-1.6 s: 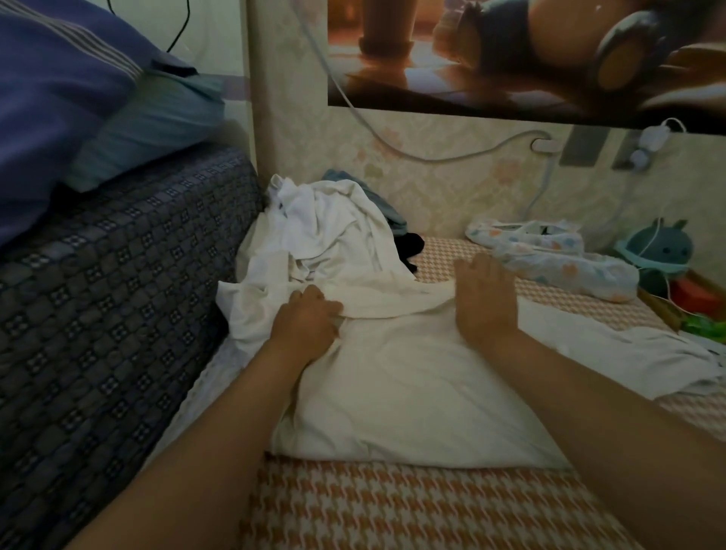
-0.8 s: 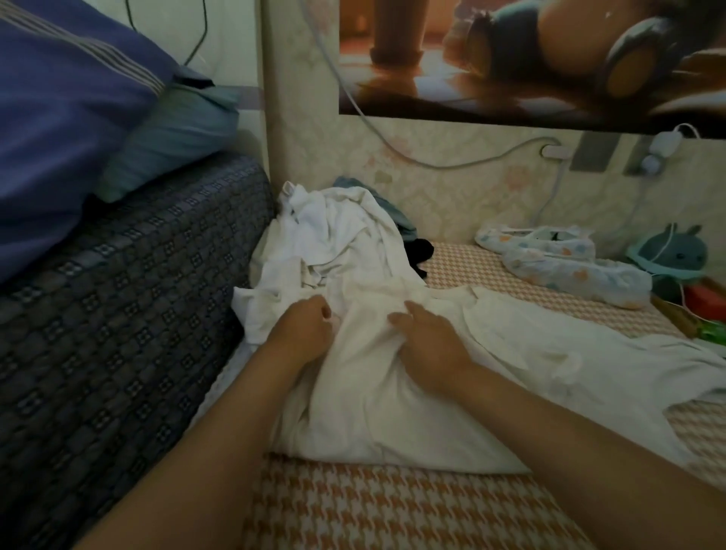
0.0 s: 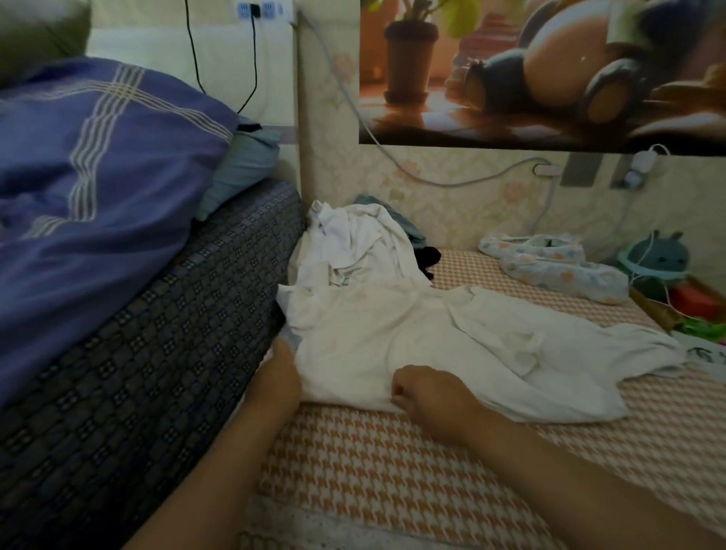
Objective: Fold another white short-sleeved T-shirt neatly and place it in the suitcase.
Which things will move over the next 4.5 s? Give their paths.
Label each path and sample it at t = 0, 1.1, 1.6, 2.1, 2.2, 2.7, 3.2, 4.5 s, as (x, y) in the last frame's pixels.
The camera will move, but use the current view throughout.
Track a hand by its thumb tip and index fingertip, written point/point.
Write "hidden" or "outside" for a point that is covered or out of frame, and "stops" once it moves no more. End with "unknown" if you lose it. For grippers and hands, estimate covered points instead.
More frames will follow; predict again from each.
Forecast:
white T-shirt: (454, 346) (465, 402) (428, 368) (458, 392) (449, 396) (436, 395) (450, 389) (417, 379)
left hand: (290, 340)/(283, 334) (436, 394)/(457, 387) (513, 384)/(502, 393) (486, 328)/(494, 305) (464, 348)/(469, 326) (444, 332)/(443, 326) (440, 305)/(431, 306) (324, 302)/(322, 300)
right hand: (391, 391)/(395, 391) (547, 386)/(554, 381) (597, 454)/(591, 428) (589, 309)/(577, 314) (582, 333)/(577, 330) (558, 331)/(575, 336) (558, 331)/(570, 340) (406, 325)/(404, 304)

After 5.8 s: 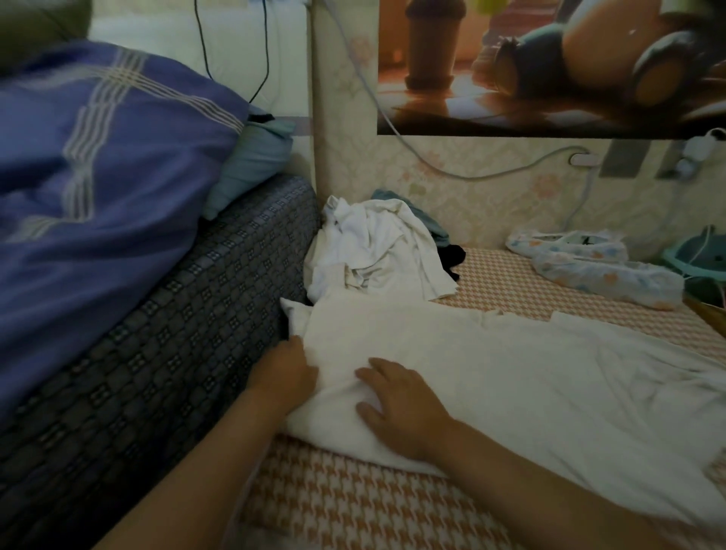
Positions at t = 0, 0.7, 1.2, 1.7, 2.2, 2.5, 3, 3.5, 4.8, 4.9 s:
white T-shirt: (482, 391) (488, 401) (448, 377) (443, 372) (483, 415) (470, 369) (513, 371) (545, 379) (464, 398) (465, 399)
left hand: (315, 362)/(301, 353) (360, 388)/(367, 359) (535, 447)/(530, 395) (547, 398)/(540, 377) (549, 376)/(528, 338) (613, 377)/(613, 349) (704, 345)/(694, 355) outside (443, 323)/(446, 309) (423, 325)/(425, 315)
right hand: (359, 400)/(357, 363) (397, 420)/(384, 416) (652, 430)/(655, 433) (623, 376)/(622, 345) (609, 368)/(606, 349) (708, 400)/(692, 377) outside outside (635, 401)/(611, 369) (640, 404)/(617, 380)

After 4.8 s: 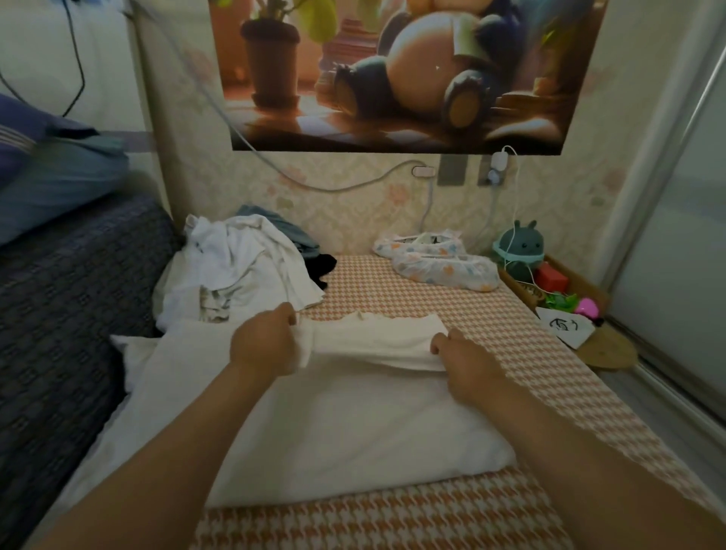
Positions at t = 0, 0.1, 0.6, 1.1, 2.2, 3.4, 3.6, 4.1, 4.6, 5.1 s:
white T-shirt: (312, 403) (312, 403) (329, 421) (293, 383) (309, 348) (314, 404) (311, 408) (340, 407) (306, 408) (304, 405)
left hand: (286, 335)/(290, 320) (268, 339)/(273, 329) (369, 370)/(376, 348) (386, 353)/(388, 334) (464, 326)/(451, 328) (290, 406)/(298, 384) (261, 373)/(272, 380) (331, 420)/(341, 380) (250, 329)/(247, 328) (204, 342)/(201, 312)
right hand: (451, 373)/(434, 349) (453, 375)/(436, 358) (454, 333)/(444, 326) (463, 322)/(457, 313) (470, 365)/(476, 378) (434, 387)/(414, 379) (445, 392)/(433, 390) (422, 355)/(407, 335) (402, 347)/(402, 315) (408, 387)/(387, 377)

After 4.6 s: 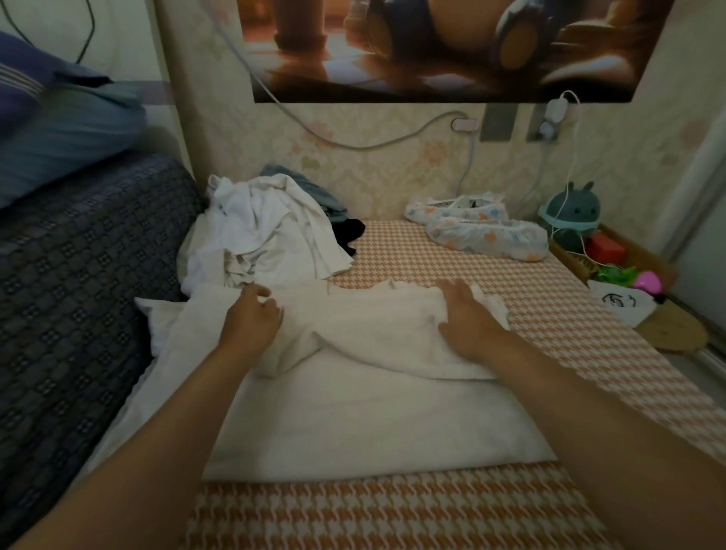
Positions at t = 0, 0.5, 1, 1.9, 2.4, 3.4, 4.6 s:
white T-shirt: (335, 380) (333, 377) (334, 375) (335, 379) (317, 378) (275, 382) (306, 381)
left hand: (275, 295)/(272, 294) (228, 307)/(224, 276) (265, 361)/(276, 359) (239, 319)/(246, 314) (258, 370)/(259, 338) (173, 321)/(175, 285) (225, 288)/(205, 316)
right hand: (440, 319)/(440, 285) (447, 363)/(423, 352) (436, 350)/(449, 365) (427, 337)/(439, 307) (341, 369)/(348, 333) (219, 311)/(195, 307) (240, 325)/(215, 282)

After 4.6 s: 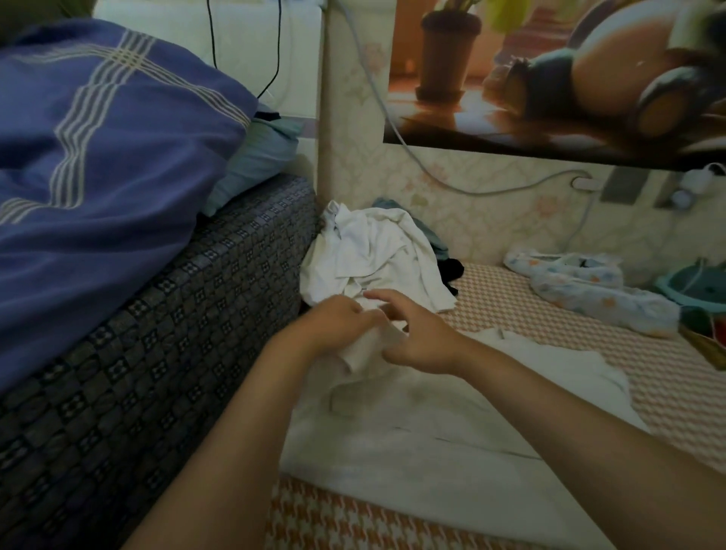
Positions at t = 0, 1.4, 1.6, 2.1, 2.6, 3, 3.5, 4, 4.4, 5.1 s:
white T-shirt: (448, 420) (486, 439) (477, 429) (459, 429) (462, 423) (459, 422) (452, 425) (462, 421) (466, 421) (457, 433)
left hand: (381, 313)/(362, 336) (387, 346)/(375, 330) (348, 303)/(343, 298) (370, 398)/(363, 375) (287, 393)/(284, 385) (342, 343)/(357, 322) (351, 332)/(345, 337) (350, 340)/(370, 325) (350, 410)/(373, 387) (315, 401)/(295, 416)
right hand: (384, 350)/(367, 305) (445, 400)/(454, 391) (457, 355)/(444, 344) (408, 380)/(447, 371) (502, 371)/(502, 360) (455, 384)/(444, 350) (482, 345)/(480, 339) (489, 371)/(488, 360) (541, 421)/(505, 381) (447, 415)/(448, 385)

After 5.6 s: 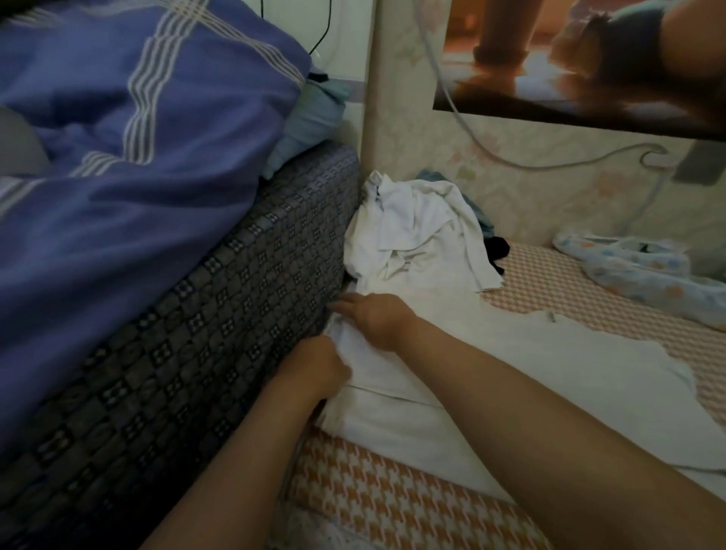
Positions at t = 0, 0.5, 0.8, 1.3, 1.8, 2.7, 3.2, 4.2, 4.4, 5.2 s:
white T-shirt: (505, 369) (508, 357) (520, 408) (567, 415) (580, 437) (582, 424) (564, 412) (605, 441) (593, 430) (524, 411)
left hand: (343, 362)/(327, 359) (345, 367)/(336, 370) (461, 347)/(446, 330) (515, 419)/(515, 372) (559, 465)/(539, 413) (510, 359)/(520, 358) (527, 356)/(508, 316) (669, 362)/(675, 364) (603, 326)/(612, 328) (530, 376)/(525, 340)
right hand: (353, 318)/(334, 301) (393, 327)/(384, 323) (475, 295)/(467, 295) (547, 354)/(540, 338) (555, 375)/(548, 356) (556, 429)/(544, 389) (562, 415)/(555, 368) (697, 421)/(694, 414) (686, 406)/(672, 398) (546, 404)/(538, 367)

